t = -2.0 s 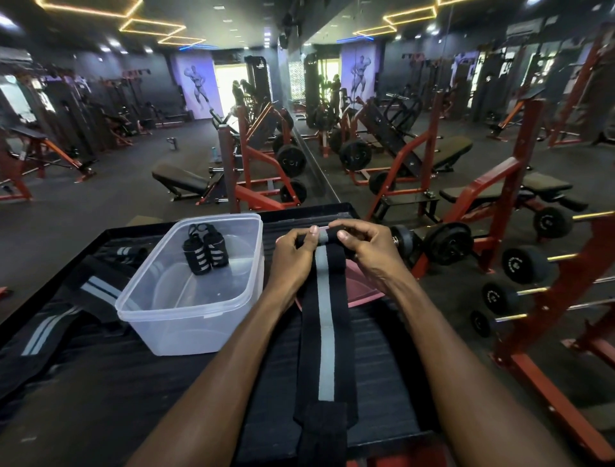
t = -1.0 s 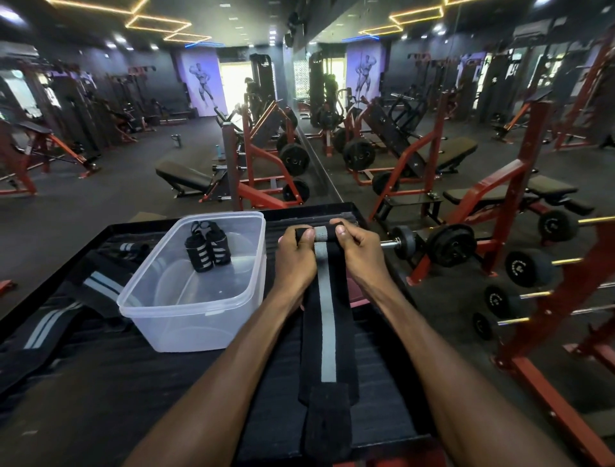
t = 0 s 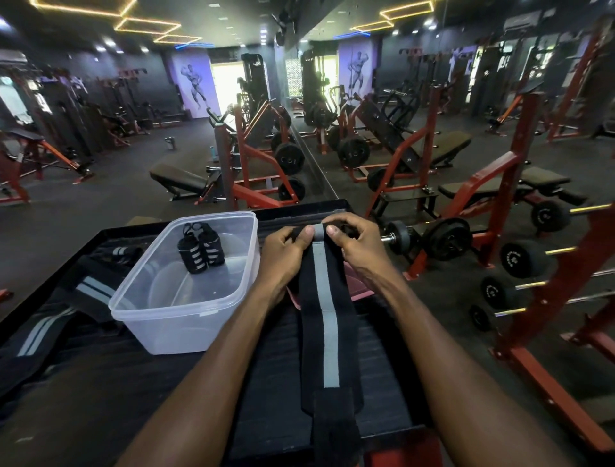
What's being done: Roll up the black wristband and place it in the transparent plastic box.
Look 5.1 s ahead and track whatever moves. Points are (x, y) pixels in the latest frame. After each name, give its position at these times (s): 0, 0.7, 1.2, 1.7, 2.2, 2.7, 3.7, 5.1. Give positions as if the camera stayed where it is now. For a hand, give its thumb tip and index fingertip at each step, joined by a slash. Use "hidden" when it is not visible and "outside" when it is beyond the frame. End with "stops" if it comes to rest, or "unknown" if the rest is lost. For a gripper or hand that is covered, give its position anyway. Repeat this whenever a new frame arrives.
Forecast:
black wristband with one grey stripe: (327, 303) (318, 288) (318, 287) (323, 284) (325, 276) (318, 274) (320, 253) (320, 241)
right hand: (326, 229)/(321, 223) (322, 229)/(322, 226) (341, 224)/(342, 215) (327, 237)/(326, 224) (324, 234)/(324, 225) (326, 227)/(317, 223) (326, 240)/(323, 225) (326, 227)/(322, 230)

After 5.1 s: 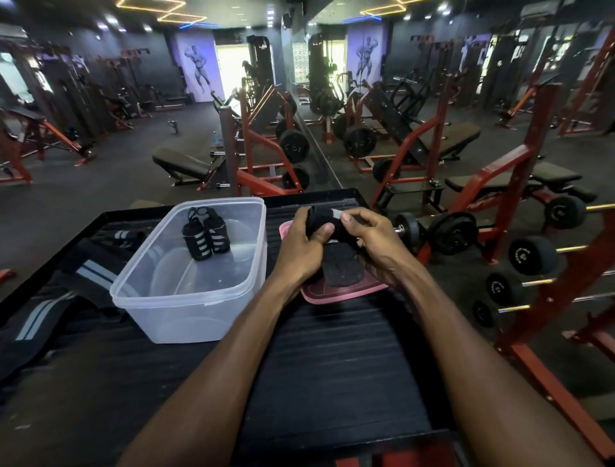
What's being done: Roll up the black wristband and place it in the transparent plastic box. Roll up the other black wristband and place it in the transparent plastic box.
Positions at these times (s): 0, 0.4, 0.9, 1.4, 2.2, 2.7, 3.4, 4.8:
black wristband with one grey stripe: (332, 231) (334, 222) (336, 227) (335, 226) (327, 225) (331, 222) (262, 191) (155, 254)
left hand: (330, 224)/(328, 211) (331, 211)/(328, 212) (334, 219)/(330, 214) (336, 236)/(332, 214) (325, 221)/(320, 213) (325, 221)/(315, 206) (235, 198)/(238, 197) (163, 210)/(170, 212)
right hand: (340, 217)/(335, 219) (338, 222)/(338, 212) (339, 227)/(340, 212) (338, 227)/(340, 214) (331, 235)/(334, 214) (332, 233)/(334, 215) (265, 202)/(279, 179) (206, 228)/(209, 223)

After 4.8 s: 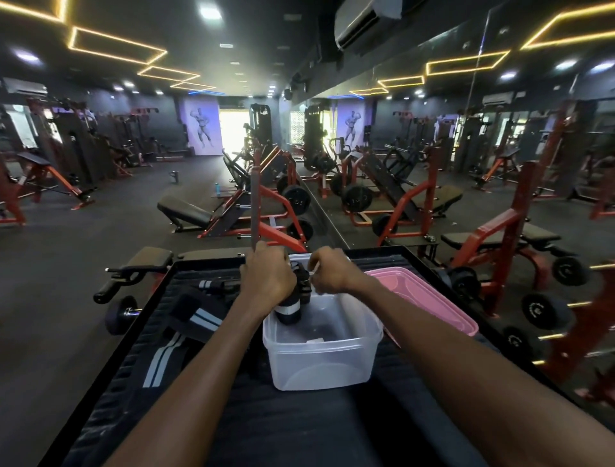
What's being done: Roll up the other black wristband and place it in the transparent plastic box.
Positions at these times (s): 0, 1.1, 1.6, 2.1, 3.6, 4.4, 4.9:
black wristband with one grey stripe: hidden (392, 288) (344, 249) (319, 267) (306, 299) (304, 306) (304, 306)
left hand: (284, 264)/(286, 266) (357, 272)/(358, 272) (345, 251)/(331, 232) (338, 292)/(315, 247) (283, 282)/(285, 283) (279, 268)/(282, 272) (217, 295)/(203, 295)
right hand: (313, 280)/(313, 276) (401, 279)/(396, 279) (354, 243)/(349, 247) (324, 262)/(319, 260) (314, 301)/(315, 295) (316, 281)/(313, 268) (226, 283)/(226, 291)

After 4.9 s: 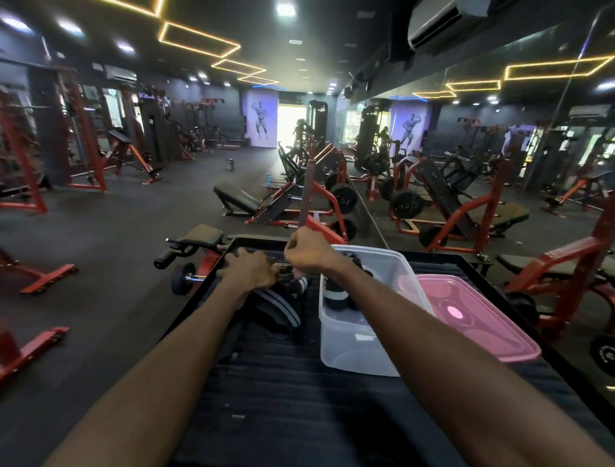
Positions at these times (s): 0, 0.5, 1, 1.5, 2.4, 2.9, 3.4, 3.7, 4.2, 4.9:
black wristband with two grey stripes: (277, 305) (259, 326) (258, 335) (282, 359) (269, 362) (235, 393) (270, 392) (263, 400) (262, 401) (265, 410)
left hand: (277, 270)/(263, 270) (253, 278)/(241, 281) (234, 267)/(241, 274) (263, 283)/(261, 263) (244, 332)/(236, 314) (234, 304)/(227, 321) (265, 303)/(261, 298) (264, 317)/(275, 303) (269, 295)/(267, 292) (268, 299)/(265, 300)
right hand: (289, 260)/(288, 268) (264, 305)/(270, 308) (265, 272)/(257, 293) (263, 268)/(265, 268) (236, 288)/(275, 285) (266, 317)/(264, 319) (282, 302)/(286, 289) (276, 294)/(277, 289) (275, 294)/(273, 308) (278, 296)/(275, 307)

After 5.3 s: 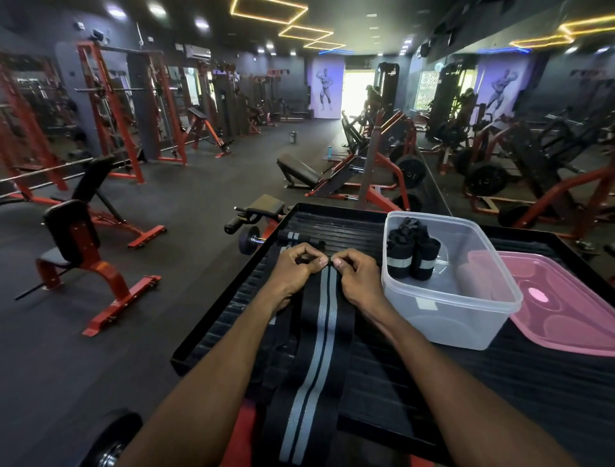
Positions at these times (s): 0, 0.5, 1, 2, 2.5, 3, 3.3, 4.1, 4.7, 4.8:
black wristband with two grey stripes: (319, 351) (316, 350) (317, 347) (314, 334) (311, 326) (311, 322) (320, 316) (322, 303) stops
right hand: (337, 260)/(331, 264) (332, 260)/(330, 256) (332, 259)/(329, 259) (333, 261)/(330, 262) (330, 260)/(332, 259) (330, 259)/(330, 254) (339, 257)/(334, 251) stops

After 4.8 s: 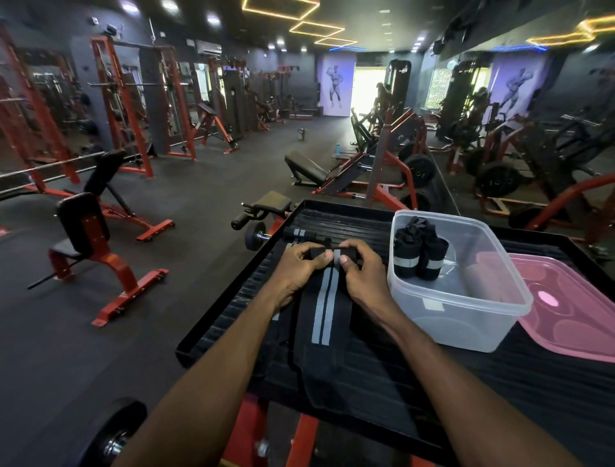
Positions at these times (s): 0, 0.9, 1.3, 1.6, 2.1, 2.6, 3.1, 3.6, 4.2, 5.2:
black wristband with two grey stripes: (326, 297) (331, 287) (329, 281) (326, 273) (329, 265) (325, 253) (330, 252) (331, 253) (333, 253) (331, 264)

